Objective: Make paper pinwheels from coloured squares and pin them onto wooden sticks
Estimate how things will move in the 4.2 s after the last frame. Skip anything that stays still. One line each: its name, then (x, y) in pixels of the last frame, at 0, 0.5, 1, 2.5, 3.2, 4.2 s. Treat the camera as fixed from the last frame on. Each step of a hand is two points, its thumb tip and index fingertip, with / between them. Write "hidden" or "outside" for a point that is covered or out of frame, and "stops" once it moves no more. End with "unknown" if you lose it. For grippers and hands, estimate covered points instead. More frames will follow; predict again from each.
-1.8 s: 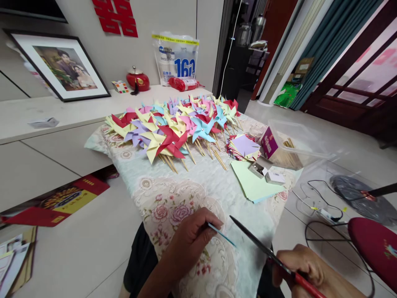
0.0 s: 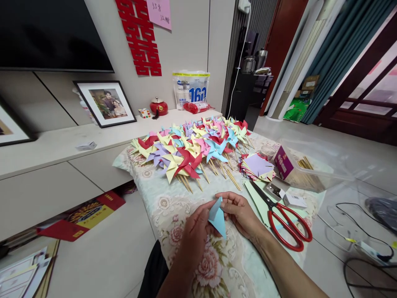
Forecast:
light blue paper square: (217, 217) (221, 214) (220, 216) (217, 214) (220, 217) (225, 229)
left hand: (207, 207)/(217, 203) (222, 223)/(217, 205) (218, 213)/(216, 213) (217, 210)/(212, 204) (219, 212)/(216, 207) (220, 222)/(215, 201)
right hand: (218, 203)/(216, 197) (223, 203)/(222, 197) (225, 204)/(222, 197) (228, 214)/(220, 197) (230, 202)/(223, 196) (227, 207)/(218, 199)

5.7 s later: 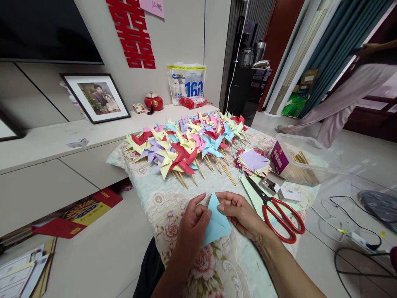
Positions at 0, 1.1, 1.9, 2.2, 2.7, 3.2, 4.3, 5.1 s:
light blue paper square: (216, 222) (221, 217) (218, 219) (215, 215) (214, 215) (215, 216) (226, 201) (225, 201)
left hand: (212, 209)/(207, 197) (215, 219)/(209, 203) (206, 212)/(203, 202) (206, 214)/(205, 198) (224, 240)/(221, 214) (223, 246)/(226, 218) (232, 198)/(228, 194) (231, 201)/(230, 200)
right hand: (217, 208)/(214, 198) (220, 202)/(218, 190) (223, 202)/(222, 188) (225, 207)/(225, 188) (230, 203)/(228, 189) (221, 200)/(222, 184) (238, 189)/(235, 176) (233, 194)/(235, 176)

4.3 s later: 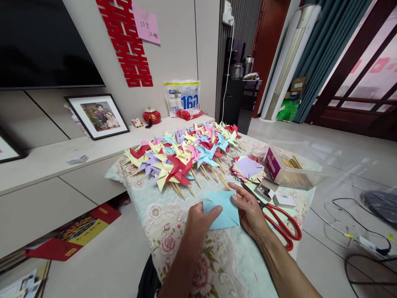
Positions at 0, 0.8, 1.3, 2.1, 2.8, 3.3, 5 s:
light blue paper square: (221, 209) (220, 210) (216, 206) (209, 202) (207, 199) (212, 200) (217, 213)
left hand: (225, 206)/(223, 203) (225, 210)/(224, 209) (221, 205)/(222, 202) (215, 202)/(211, 197) (213, 206)/(210, 210) (214, 210)/(211, 221) (211, 218)/(205, 222)
right hand: (231, 197)/(229, 185) (227, 202)/(229, 184) (225, 205)/(228, 184) (230, 206)/(228, 196) (220, 217)/(216, 219) (226, 213)/(223, 217) (228, 206)/(226, 186)

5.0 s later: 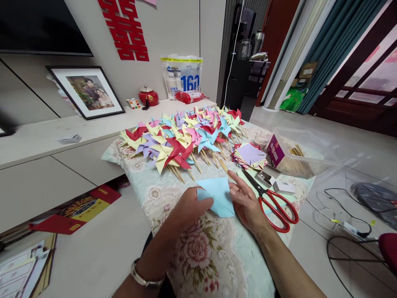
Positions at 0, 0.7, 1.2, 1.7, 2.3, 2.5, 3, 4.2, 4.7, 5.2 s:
light blue paper square: (217, 196) (216, 211) (218, 214) (219, 208) (217, 202) (217, 203) (203, 191) (206, 193) stops
left hand: (211, 201)/(205, 204) (208, 209)/(205, 205) (217, 207)/(213, 203) (214, 207)/(212, 205) (221, 204)/(221, 205) (221, 205)/(221, 205) (205, 192)/(202, 196) (210, 199)/(200, 206) (212, 200)/(207, 203) (211, 201)/(206, 203)
right hand: (229, 190)/(228, 171) (218, 210)/(216, 177) (217, 213)/(214, 177) (220, 209)/(218, 175) (221, 203)/(222, 173) (220, 204)/(221, 174) (222, 201)/(218, 192) (219, 204)/(217, 209) stops

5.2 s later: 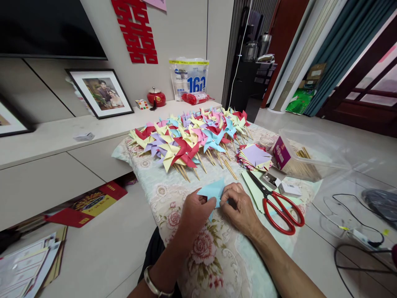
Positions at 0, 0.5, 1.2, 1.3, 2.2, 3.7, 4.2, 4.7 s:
light blue paper square: (213, 194) (213, 194) (220, 214) (219, 212) (222, 215) (216, 195) (211, 191) (213, 194)
left hand: (216, 200)/(212, 201) (215, 200)/(210, 203) (208, 213)/(205, 208) (208, 211)/(206, 206) (216, 212)/(213, 205) (217, 195)/(215, 196) (210, 191)/(201, 197) (217, 198)/(215, 199)
right hand: (224, 201)/(223, 206) (223, 202)/(223, 206) (233, 195)/(220, 179) (232, 196)/(220, 179) (223, 215)/(216, 180) (229, 196)/(233, 174) (220, 207)/(214, 207) (222, 204)/(221, 209)

